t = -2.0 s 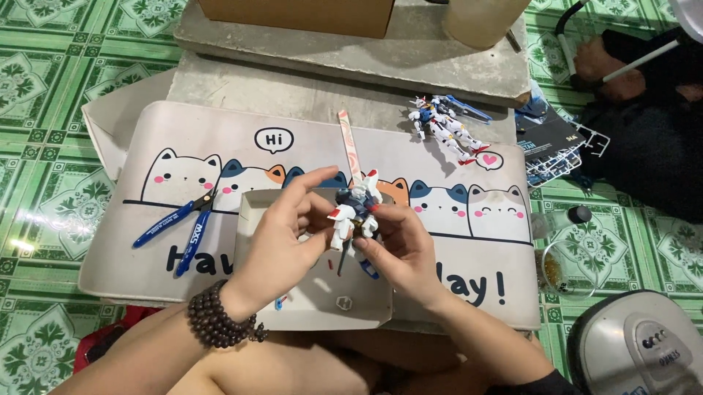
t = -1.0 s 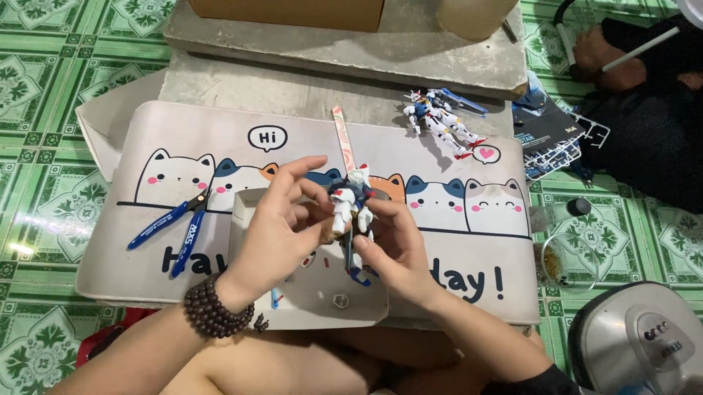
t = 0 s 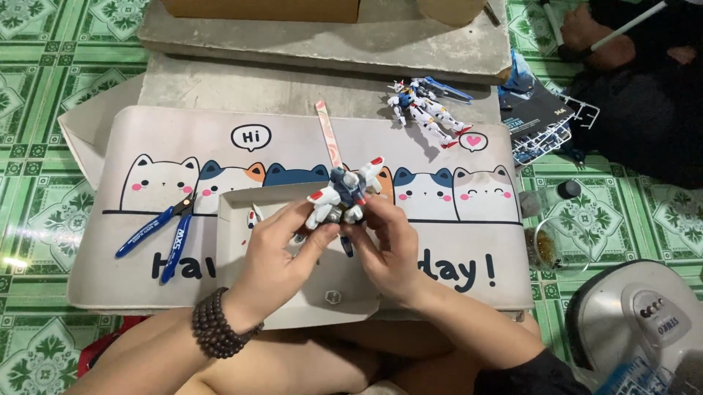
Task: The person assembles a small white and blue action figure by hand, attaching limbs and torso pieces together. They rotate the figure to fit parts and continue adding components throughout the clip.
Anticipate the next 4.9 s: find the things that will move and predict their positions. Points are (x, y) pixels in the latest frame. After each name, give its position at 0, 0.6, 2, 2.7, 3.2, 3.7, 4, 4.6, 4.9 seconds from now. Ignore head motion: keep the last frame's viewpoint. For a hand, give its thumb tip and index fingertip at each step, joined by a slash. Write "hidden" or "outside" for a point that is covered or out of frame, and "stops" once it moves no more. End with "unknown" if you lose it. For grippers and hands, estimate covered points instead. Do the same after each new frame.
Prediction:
white and blue robot figure with blue feet: (343, 201) (347, 202) (347, 192) (314, 220) (286, 213) (254, 219) (260, 190) (259, 199) (258, 201)
left hand: (337, 218)/(335, 214) (327, 223)/(327, 227) (291, 190)/(320, 195) (297, 189)/(299, 198) (268, 187)/(266, 193) (227, 181)/(222, 185) (202, 166)/(199, 174) (202, 172)/(199, 183) (211, 179)/(209, 186)
right hand: (350, 229)/(364, 195) (347, 233)/(363, 198) (348, 217)/(364, 179) (330, 236)/(334, 206) (308, 246)/(307, 222) (343, 248)/(331, 230) (327, 241)/(316, 199) (329, 232)/(313, 224) (336, 238)/(312, 225)

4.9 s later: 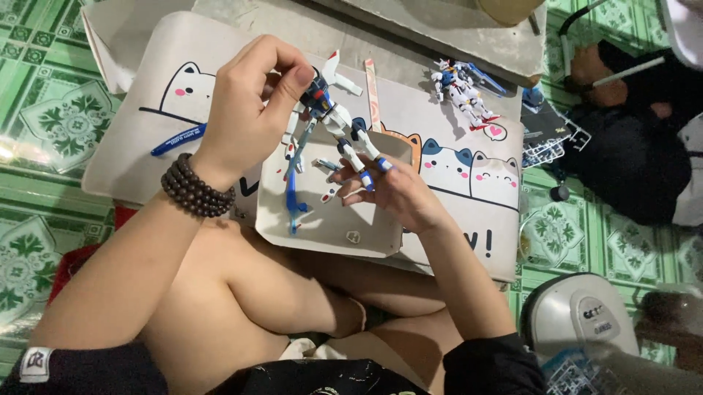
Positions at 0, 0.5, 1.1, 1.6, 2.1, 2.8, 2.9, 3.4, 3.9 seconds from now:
white and blue robot figure with blue feet: (332, 115) (324, 126) (317, 129) (350, 149) (348, 183) (373, 170) (371, 170) (371, 185) (366, 195)
left hand: (311, 73)/(306, 79) (322, 72)/(318, 80) (318, 80)/(317, 82) (339, 95)/(337, 99) (359, 133)/(361, 124) (375, 129)/(381, 119) (372, 124)/(378, 114) (379, 134)/(382, 129) (374, 155)/(386, 146)
right hand: (388, 173)/(351, 162) (359, 173)/(334, 154) (356, 167)/(352, 168) (379, 164)/(388, 148) (379, 197)/(374, 182) (349, 193)/(400, 167) (361, 199)/(395, 165) (388, 204)/(394, 181) (395, 216)/(392, 202)

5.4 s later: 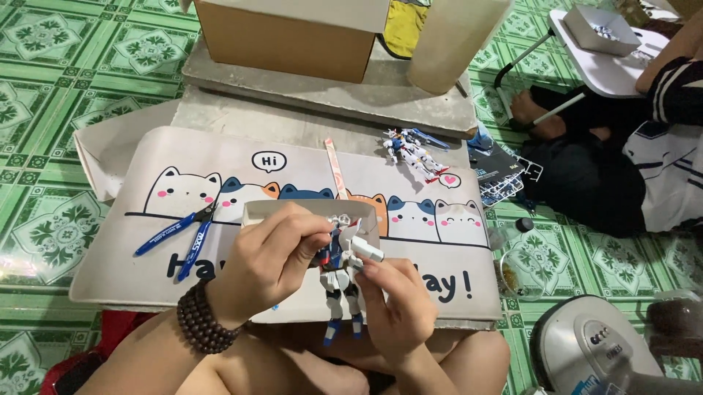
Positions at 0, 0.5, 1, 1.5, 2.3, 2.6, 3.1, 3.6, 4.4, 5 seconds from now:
white and blue robot figure with blue feet: (338, 274) (341, 278) (343, 265) (350, 249) (356, 253) (352, 247) (342, 249) (346, 255) (353, 271) (353, 263)
left hand: (329, 237)/(328, 228) (328, 241)/(329, 231) (328, 232)/(328, 224) (335, 227)/(331, 215) (342, 238)/(343, 222) (360, 270)/(354, 214) (345, 278)/(348, 212) (350, 285)/(351, 231) (349, 294)/(361, 244) (345, 284)/(355, 234)
right hand: (359, 276)/(367, 270) (359, 286)/(362, 275) (332, 295)/(362, 256) (341, 266)/(361, 235) (347, 268)/(362, 242) (345, 271)/(366, 240) (365, 272)/(356, 247) (374, 272)/(367, 252) (384, 282)/(370, 270) (376, 273)/(356, 261)

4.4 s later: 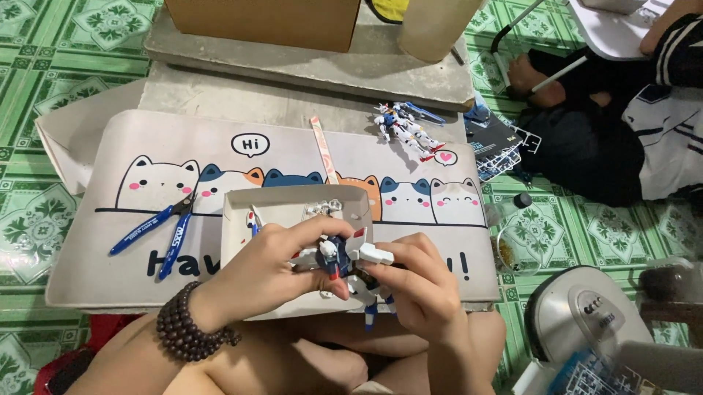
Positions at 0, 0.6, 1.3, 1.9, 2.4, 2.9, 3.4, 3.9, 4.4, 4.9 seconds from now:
white and blue robot figure with blue feet: (346, 269) (346, 260) (341, 264) (334, 278) (334, 280) (342, 285) (342, 282) (346, 290) (349, 297) (351, 299)
small white and gray-blue armor piece: hidden hidden (389, 245) (369, 270) (365, 269) hidden hidden hidden hidden hidden
left hand: (343, 294)/(354, 241) (339, 283)/(348, 228) (328, 293)/(343, 234) (314, 296)/(339, 246) (315, 299)/(338, 247) (306, 296)/(344, 258) (315, 296)/(343, 258) (314, 300)/(347, 258) (330, 315)/(353, 260) (334, 320)/(350, 263)
right hand: (381, 278)/(365, 267) (372, 268)/(349, 257) (389, 262)/(423, 217) (373, 288)/(400, 255) (370, 291)/(375, 262) (375, 283)/(381, 252) (368, 271)/(365, 249) (371, 272)/(366, 255) (369, 285)/(368, 264) (388, 295)/(365, 286)

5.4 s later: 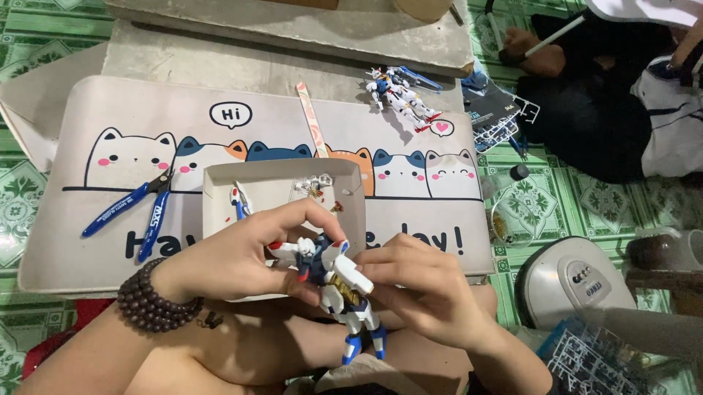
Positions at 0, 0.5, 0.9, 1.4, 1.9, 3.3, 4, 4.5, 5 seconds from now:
white and blue robot figure with blue feet: (338, 285) (335, 292) (333, 296) (332, 304) (341, 307) (339, 306) (337, 288) (341, 280) (293, 223)
small white and gray-blue armor piece: hidden hidden hidden hidden hidden (394, 301) (389, 275) (390, 259) (416, 270)
left hand: (301, 288)/(336, 240) (305, 291)/(332, 242) (307, 311)/(332, 249) (308, 329)/(337, 253) (302, 316)/(341, 262) (310, 319)/(344, 261) (302, 296)/(341, 246) (316, 297)/(339, 245) (286, 231)/(291, 190)
right hand: (374, 297)/(359, 280) (369, 269)/(362, 257) (360, 276)/(351, 268) (353, 278)/(353, 279) (356, 285)/(354, 281) (377, 310)/(360, 302) (361, 287)/(349, 277) (359, 270)/(347, 266) (374, 270)/(373, 262)

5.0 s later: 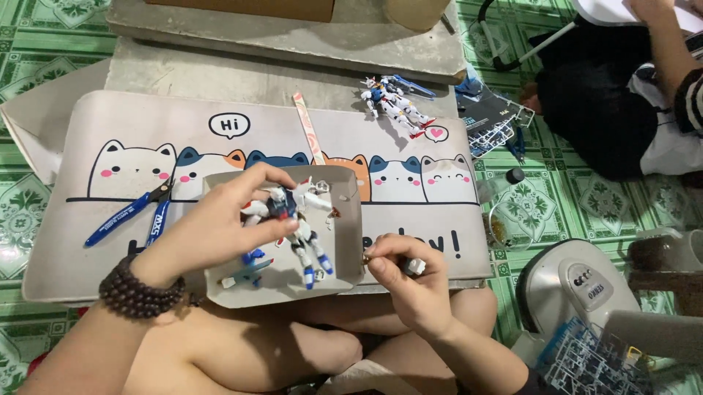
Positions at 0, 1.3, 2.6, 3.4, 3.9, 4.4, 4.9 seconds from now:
white and blue robot figure with blue feet: (294, 223) (306, 253) (306, 253) (292, 231) (294, 219) (295, 213) (311, 208)
small white and gray-blue armor piece: (413, 267) (354, 230) (336, 228) (353, 221) hidden hidden hidden
left hand: (288, 230)/(291, 190) (318, 245)/(325, 248) (321, 231)/(324, 242) (274, 224)/(276, 199) (273, 222)/(272, 196) (272, 203)/(275, 188) (290, 201)/(283, 164)
right hand: (373, 267)/(372, 259) (358, 244)/(350, 225) (338, 239)/(342, 224) (350, 225)/(343, 200) (324, 229)/(315, 221) (319, 234)/(310, 220) (306, 231)/(315, 203)

